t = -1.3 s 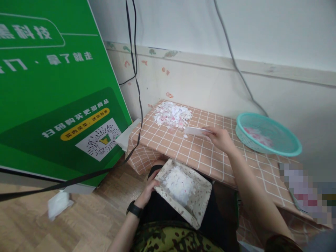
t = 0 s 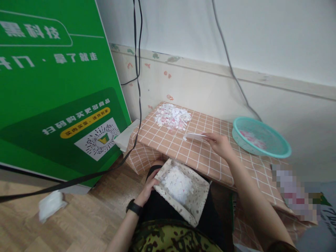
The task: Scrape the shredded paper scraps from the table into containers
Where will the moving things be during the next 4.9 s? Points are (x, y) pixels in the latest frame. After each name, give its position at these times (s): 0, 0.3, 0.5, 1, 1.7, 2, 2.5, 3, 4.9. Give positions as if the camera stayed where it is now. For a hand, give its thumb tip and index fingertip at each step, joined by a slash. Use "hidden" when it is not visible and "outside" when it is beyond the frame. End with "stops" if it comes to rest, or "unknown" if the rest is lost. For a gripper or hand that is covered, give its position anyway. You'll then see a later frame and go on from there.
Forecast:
white scraper card: (196, 137) (196, 137) (195, 136) (196, 137) (197, 140) (198, 140) (196, 138) (202, 146) (179, 138)
small clump of white paper scraps: (185, 139) (185, 139) (185, 139) (185, 140) (185, 140) (185, 140) (186, 140) (186, 147) hidden
right hand: (206, 138)/(201, 135) (206, 139)/(201, 136) (205, 138)/(200, 135) (207, 139)/(202, 136) (208, 141)/(203, 138) (208, 141)/(204, 138) (207, 140)/(203, 136) (212, 150)/(206, 147) (186, 142)/(184, 137)

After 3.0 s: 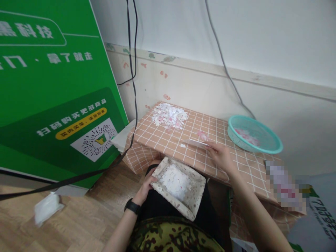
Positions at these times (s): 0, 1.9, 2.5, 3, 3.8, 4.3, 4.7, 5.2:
white scraper card: (198, 144) (176, 136) (156, 137) (167, 134) (192, 138) (189, 133) (189, 129) (192, 127)
right hand: (207, 148)/(202, 145) (183, 140)/(180, 136) (159, 148)/(155, 140) (168, 144)/(165, 136) (196, 147)/(194, 138) (196, 141)/(195, 135) (197, 131)/(194, 129) (198, 128)/(197, 129)

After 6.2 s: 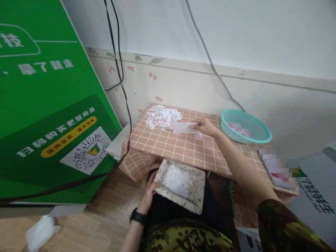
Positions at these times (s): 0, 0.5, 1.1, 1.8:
white scraper card: (184, 128) (185, 130) (174, 138) hidden
right hand: (191, 127)/(190, 128) (193, 128)/(191, 129) (183, 146)/(177, 140) unknown

